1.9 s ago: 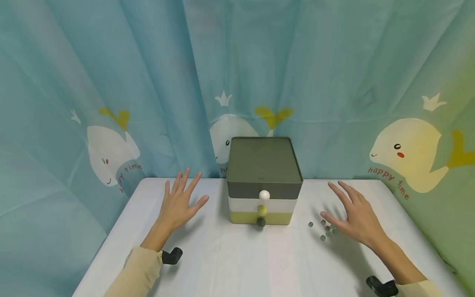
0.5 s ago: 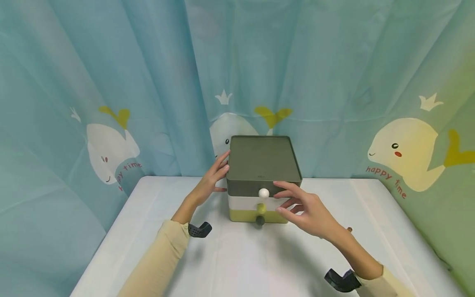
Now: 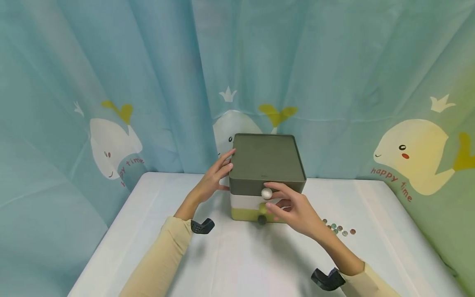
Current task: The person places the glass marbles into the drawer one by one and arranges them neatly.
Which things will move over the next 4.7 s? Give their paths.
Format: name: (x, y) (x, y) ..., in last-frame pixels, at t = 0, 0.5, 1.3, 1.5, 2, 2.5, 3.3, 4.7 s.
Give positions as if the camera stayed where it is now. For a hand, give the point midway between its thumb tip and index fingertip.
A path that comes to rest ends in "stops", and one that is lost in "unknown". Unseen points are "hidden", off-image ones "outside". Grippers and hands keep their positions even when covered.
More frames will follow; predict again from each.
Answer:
dark green drawer with white knob: (266, 188) (267, 189) (267, 189) (268, 188) (269, 193) (270, 201) (271, 213) (270, 218)
right hand: (266, 198) (265, 197) (266, 197) (267, 196) (268, 204) (269, 215) (272, 236) (283, 248)

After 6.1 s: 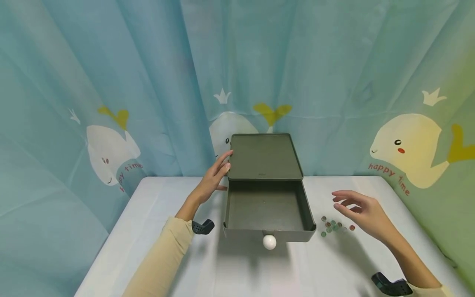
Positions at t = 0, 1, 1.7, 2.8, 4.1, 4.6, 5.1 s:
red glass marble: (352, 228) (352, 228) (352, 228) (352, 227) (346, 184) (328, 165) (297, 164)
right hand: (334, 202) (350, 222) (352, 229) (352, 229) (347, 187) (330, 169) (300, 168)

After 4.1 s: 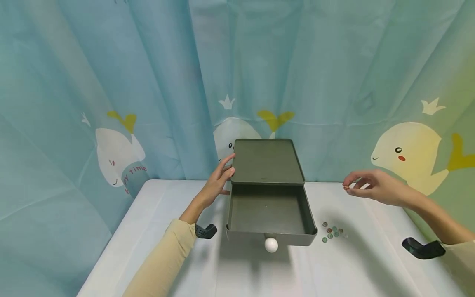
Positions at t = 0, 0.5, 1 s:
red glass marble: (347, 187) (330, 168) (300, 166)
right hand: (348, 192) (331, 173) (302, 172)

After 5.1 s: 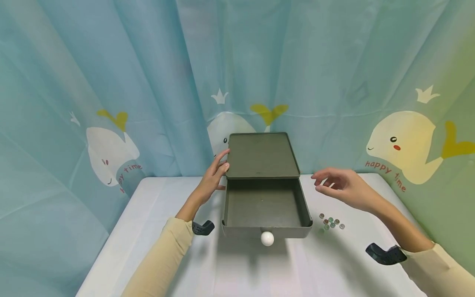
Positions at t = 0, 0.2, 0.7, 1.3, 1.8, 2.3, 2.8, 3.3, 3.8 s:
clear greenish glass marble: (342, 226) (342, 226) (342, 226) (342, 226) (342, 226) (342, 226) (342, 226) (344, 223) (343, 197)
right hand: (315, 186) (324, 193) (341, 211) (342, 226) (342, 228) (342, 228) (342, 229) (347, 226) (345, 200)

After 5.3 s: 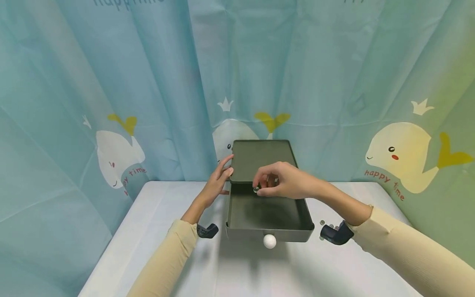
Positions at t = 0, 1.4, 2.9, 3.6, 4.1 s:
clear greenish glass marble: (255, 189) (253, 214) (251, 219) hidden hidden
right hand: (257, 193) (254, 215) (259, 206) (304, 190) (325, 203)

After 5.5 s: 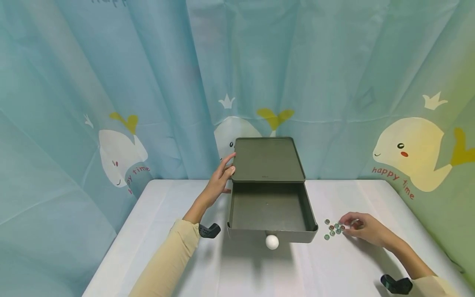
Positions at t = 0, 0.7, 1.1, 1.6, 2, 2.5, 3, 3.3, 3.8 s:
dark tinted glass marble: (342, 228) (343, 227) (342, 227) (342, 227) (343, 220) (340, 194) (337, 171) (326, 167) (290, 167)
right hand: (343, 230) (343, 231) (343, 231) (345, 231) (344, 224) (343, 198) (341, 176) (329, 171) (295, 171)

